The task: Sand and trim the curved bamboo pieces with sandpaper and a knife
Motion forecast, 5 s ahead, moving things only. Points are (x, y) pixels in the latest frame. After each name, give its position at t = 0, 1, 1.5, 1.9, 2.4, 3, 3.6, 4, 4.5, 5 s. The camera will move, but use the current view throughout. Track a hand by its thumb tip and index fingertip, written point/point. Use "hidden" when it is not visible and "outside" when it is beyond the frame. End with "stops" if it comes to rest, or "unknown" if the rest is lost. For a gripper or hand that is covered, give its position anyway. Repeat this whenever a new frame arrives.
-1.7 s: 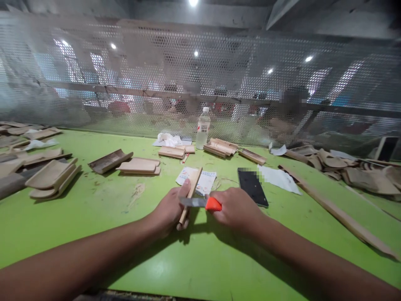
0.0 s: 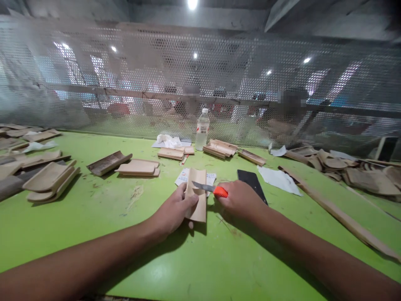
curved light bamboo piece: (197, 196) (192, 190) (191, 188) (191, 190) (193, 192) (190, 187) (190, 186) (189, 186) (184, 182) (214, 204)
orange-handled knife: (214, 190) (213, 191) (210, 199) (211, 192) (217, 183) (212, 203) (212, 205) (218, 200) (217, 188) (237, 165)
left hand: (200, 194)/(199, 186) (211, 198)/(200, 189) (211, 199)/(199, 193) (206, 193)/(198, 194) (192, 182)/(198, 195) (189, 183)/(192, 195) (189, 184)/(192, 196) (189, 182)/(193, 193) (200, 185)/(199, 192) (212, 213)/(226, 197)
right hand: (220, 196)/(222, 203) (221, 197)/(223, 204) (219, 203)/(220, 207) (221, 195)/(221, 200) (221, 188)/(225, 194) (211, 212)/(202, 201) (207, 213)/(202, 209) (206, 209)/(208, 209) (203, 195)/(215, 200) (221, 172)/(221, 175)

